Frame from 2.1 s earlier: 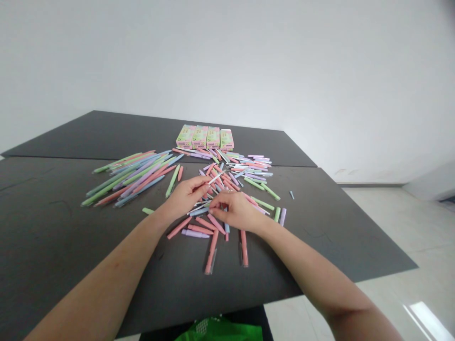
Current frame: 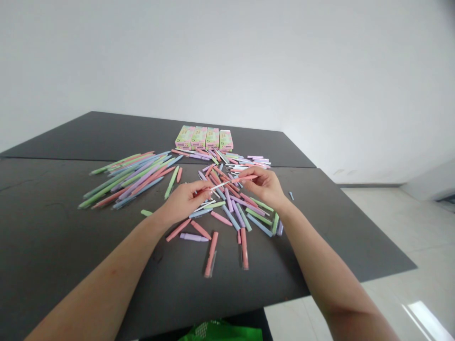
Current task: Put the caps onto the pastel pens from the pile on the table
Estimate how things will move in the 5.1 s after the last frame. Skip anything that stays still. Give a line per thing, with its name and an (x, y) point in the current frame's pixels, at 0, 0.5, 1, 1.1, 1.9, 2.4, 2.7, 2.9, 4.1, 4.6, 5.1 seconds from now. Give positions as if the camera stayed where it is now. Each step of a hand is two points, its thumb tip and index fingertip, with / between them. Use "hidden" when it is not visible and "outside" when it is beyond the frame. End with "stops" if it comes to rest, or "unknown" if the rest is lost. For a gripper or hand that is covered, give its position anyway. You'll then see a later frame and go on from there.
pink pen with white refill: (205, 191) (206, 192) (209, 194) (209, 194) (213, 194) (215, 195) (211, 194) stops
pink pen cap: (245, 178) (242, 180) (231, 190) (230, 190) (231, 190) (228, 192) (229, 190) (226, 190) stops
right hand: (240, 181)/(240, 179) (239, 183)/(238, 182) (227, 193)/(226, 191) (226, 193)/(226, 191) (224, 193)/(224, 192) (226, 187)/(230, 204) (229, 194)/(229, 188) (229, 190)/(231, 193) (226, 195)/(226, 190) (226, 189)/(232, 201) (225, 193)/(224, 194)

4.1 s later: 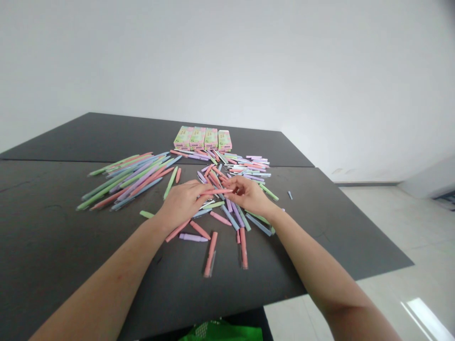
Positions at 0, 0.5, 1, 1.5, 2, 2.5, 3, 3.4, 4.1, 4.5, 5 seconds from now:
pink pen with white refill: (208, 192) (211, 192) (209, 192) (214, 192) (199, 183) (140, 176) (135, 178) (135, 178) (135, 178) (135, 178) hidden
pink pen cap: (224, 191) (223, 192) (223, 191) (224, 193) (212, 180) hidden hidden hidden hidden hidden hidden
green pen cap: (215, 205) (215, 205) (215, 205) (215, 205) (215, 205) (215, 205) (215, 205) (215, 205) (215, 206) (218, 187) (216, 195)
left hand: (209, 194)/(214, 190) (211, 193)/(214, 192) (209, 193)/(212, 191) (211, 194)/(212, 192) (197, 185)/(197, 180) (146, 173)/(141, 173) (172, 178)/(167, 178) (165, 185)/(163, 184) (193, 182)/(196, 182) (209, 190)/(212, 183) (210, 195)/(211, 194)
right hand: (224, 195)/(225, 190) (224, 189)/(230, 201) (224, 194)/(222, 194) (222, 194)/(223, 197) (228, 183)/(226, 185) (234, 181)/(233, 185) (233, 182)/(232, 187) (227, 192)/(224, 194) (220, 206)/(220, 205) (224, 192)/(223, 191) (245, 178)/(241, 178)

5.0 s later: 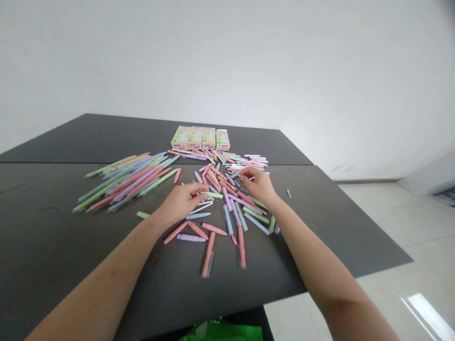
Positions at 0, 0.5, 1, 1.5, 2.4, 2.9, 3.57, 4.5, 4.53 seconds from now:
green pen barrel: hidden (244, 182) (242, 165) (205, 192) (205, 185) (192, 177) stops
white pen refill: (202, 208) (202, 208) (202, 208) (202, 208) (202, 208) (202, 208) (202, 208) (224, 178) (225, 175)
left hand: (207, 195)/(209, 194) (205, 198)/(206, 199) (208, 199)/(209, 198) (209, 186)/(206, 183) (206, 184)/(205, 184) (195, 173)/(192, 177) stops
right hand: (243, 177)/(239, 178) (251, 186)/(252, 187) (244, 173)/(241, 172) (211, 205)/(209, 201) (218, 197)/(214, 196) (238, 177)/(235, 176) (206, 204)/(206, 205) (235, 182)/(231, 181) (236, 181)/(231, 179)

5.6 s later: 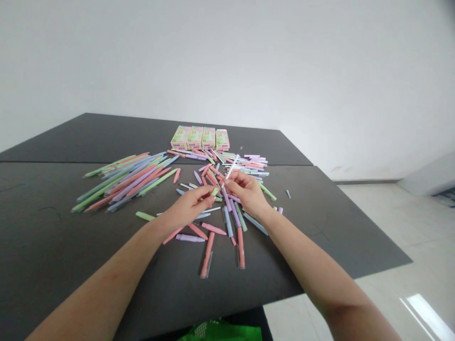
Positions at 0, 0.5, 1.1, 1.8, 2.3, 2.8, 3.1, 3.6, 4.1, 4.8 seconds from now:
green pen barrel: (213, 193) (214, 194) (215, 193) (214, 192) (213, 191) (207, 185) (203, 181) (202, 181) (202, 181) (192, 175)
white pen refill: (230, 171) (227, 177) (225, 183) (223, 185) (222, 186) (215, 179) (210, 176) (210, 175) (210, 175) (200, 168)
left hand: (215, 199)/(217, 200) (217, 199)/(217, 203) (216, 200)/(219, 201) (217, 196)/(220, 197) (214, 196)/(219, 196) (208, 190)/(211, 190) (203, 187)/(206, 184) (203, 186)/(206, 184) (204, 187)/(206, 184) (196, 180)/(197, 181)
right hand: (224, 182)/(225, 184) (217, 190)/(220, 193) (228, 180)/(230, 186) (220, 187)/(221, 187) (223, 186)/(225, 185) (246, 169)/(246, 173) (255, 178)/(252, 178) (245, 192)/(243, 191) (243, 194)/(240, 193) (243, 190)/(242, 193)

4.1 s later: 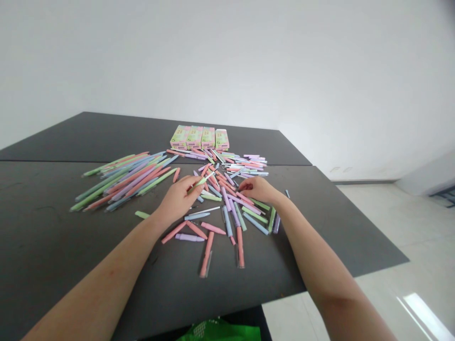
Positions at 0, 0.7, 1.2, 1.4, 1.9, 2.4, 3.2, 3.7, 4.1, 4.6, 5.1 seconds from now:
green pen barrel: (201, 181) (192, 175) (177, 165) (173, 164) (175, 166) (181, 169) (183, 170) stops
white pen refill: (210, 174) (200, 167) (183, 156) (179, 156) (183, 156) (188, 161) (190, 162) (191, 163) (190, 162) (190, 162) (192, 164)
left hand: (203, 186)/(206, 184) (195, 179)/(197, 180) (180, 170)/(182, 172) (177, 170)/(180, 169) (180, 170)/(183, 174) (185, 173)/(185, 175) (186, 174)/(188, 172) (186, 174)/(189, 172) (184, 173)/(187, 171) (184, 174)/(188, 174) (188, 177)/(191, 175)
right hand: (243, 194)/(239, 192) (243, 189)/(241, 193) (238, 191)/(238, 190) (238, 191)/(239, 190) (242, 195)/(241, 195) (249, 190)/(244, 191) (243, 184)/(238, 183) (186, 212)/(180, 210) (199, 202)/(197, 205) (204, 215)/(200, 214) (200, 225)/(195, 228)

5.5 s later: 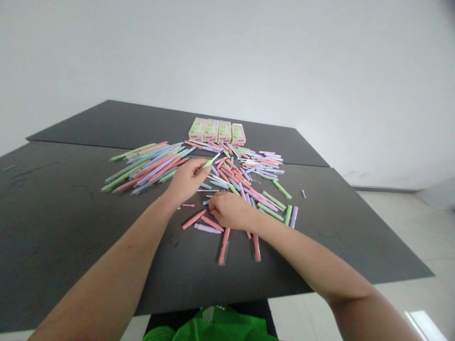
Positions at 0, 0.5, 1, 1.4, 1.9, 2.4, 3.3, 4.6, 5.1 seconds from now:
green pen barrel: (208, 164) (218, 175) (224, 183) (223, 184) (223, 184) (224, 186) (224, 186) (217, 177) (220, 180)
green pen cap: (237, 192) (237, 192) (237, 192) (237, 192) (237, 192) (237, 192) (237, 192) (249, 180) (261, 170)
white pen refill: (216, 157) (229, 171) (234, 180) (234, 180) (234, 181) (236, 185) (236, 185) (228, 173) (231, 177)
left hand: (210, 168)/(212, 166) (221, 180)/(225, 175) (227, 187)/(235, 177) (226, 187)/(235, 178) (225, 188)/(235, 180) (226, 191)/(236, 183) (225, 190)/(229, 187) (221, 182)/(224, 177) (223, 183)/(227, 180)
right hand: (215, 211)/(213, 214) (248, 174)/(245, 172) (251, 177)/(247, 174) (249, 179)/(246, 176) (248, 180)/(245, 179) (244, 186)/(241, 182) (244, 185)/(243, 183) (246, 179)/(249, 178) (259, 173)/(259, 170)

